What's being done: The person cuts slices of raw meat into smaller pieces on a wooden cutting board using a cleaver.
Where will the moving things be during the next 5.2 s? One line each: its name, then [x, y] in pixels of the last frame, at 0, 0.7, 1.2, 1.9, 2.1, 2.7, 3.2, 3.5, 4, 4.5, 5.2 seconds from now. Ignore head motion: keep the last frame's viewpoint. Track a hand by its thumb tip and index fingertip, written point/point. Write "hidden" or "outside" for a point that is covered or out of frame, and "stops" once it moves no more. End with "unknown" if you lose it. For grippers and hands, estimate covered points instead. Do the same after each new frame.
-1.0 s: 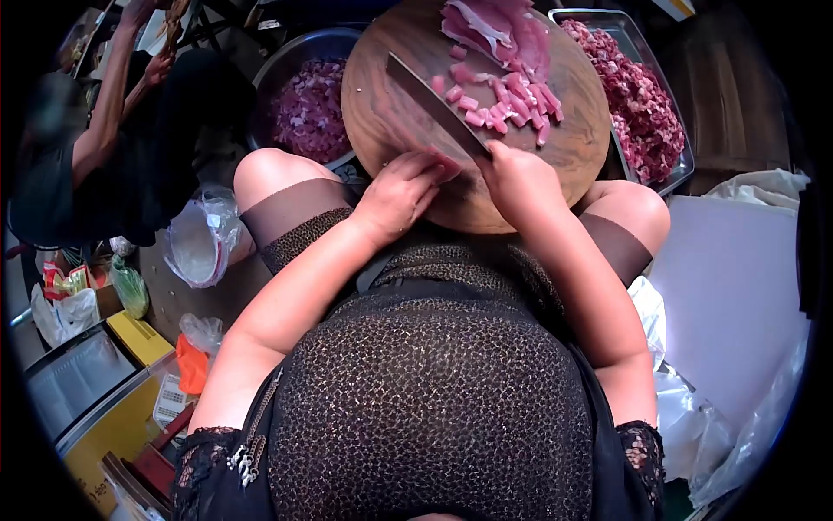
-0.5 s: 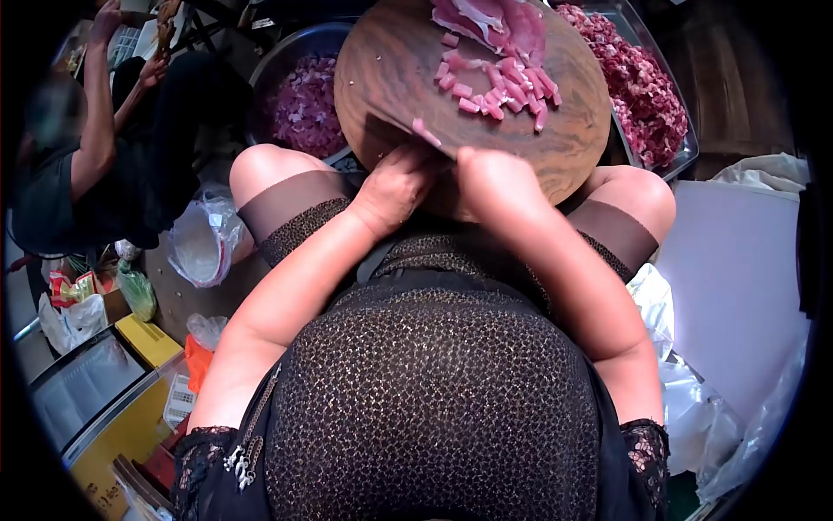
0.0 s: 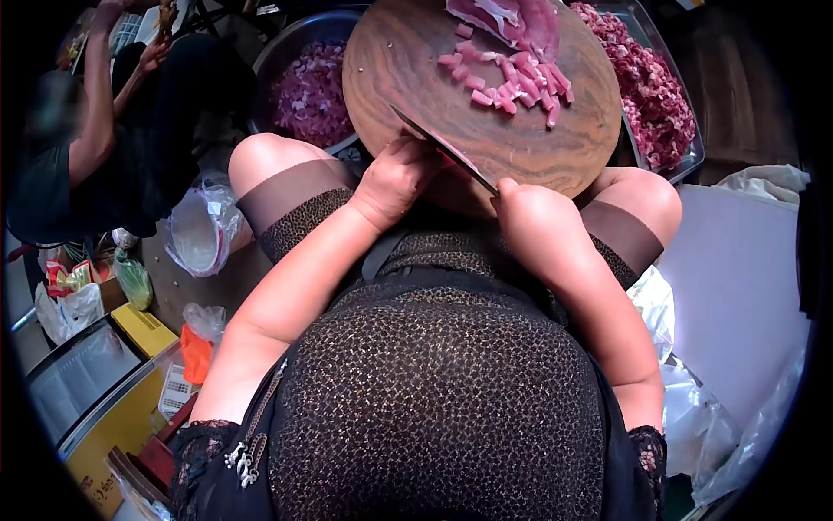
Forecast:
cleaver with wooden handle: [448, 152] [436, 148] [512, 91] [608, 65] [620, 69] [671, 79] [648, 69] [529, 121] [557, 94] [556, 97] [528, 88]
pile of diced raw meat: [513, 81] [513, 81] [541, 81] [507, 84] [516, 85] [587, 91] [567, 88] stops
raw meat slice with fat edge: [487, 14] [487, 14] [487, 14] [487, 14] [487, 14] [487, 14] [503, 15] outside [460, 119] [480, 113] [456, 126]
left hand: [432, 168]/[447, 157] [427, 172]/[438, 165] [435, 120]/[426, 114] [452, 60]/[445, 39] [480, 55]/[472, 32] [588, 93]/[598, 71] [488, 1]/outside outside [436, 80]/[426, 63] [467, 139]/[454, 128] [431, 104]/[418, 90]
right hand: [501, 201]/[512, 203] [489, 201]/[497, 200] [546, 141]/[553, 139] [606, 97]/[606, 112] [615, 102]/[615, 111] [652, 106]/[653, 114] [634, 103]/[632, 105] [562, 162]/[559, 161] [572, 136]/[568, 133] [570, 137]/[570, 138] [562, 148]/[555, 131]

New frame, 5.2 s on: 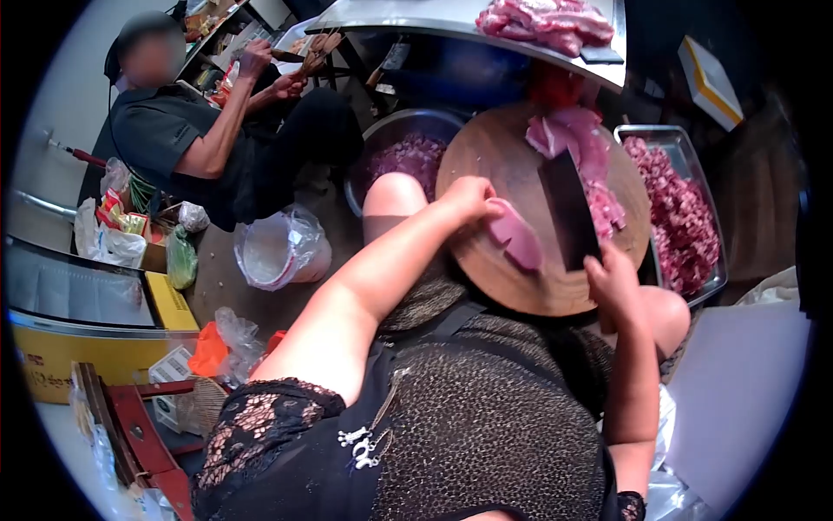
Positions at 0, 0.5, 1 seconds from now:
cleaver with wooden handle: [570, 211] [533, 241] [521, 230]
right hand: [587, 260]/[585, 248] [565, 284]/[572, 282] [562, 270]/[565, 272]

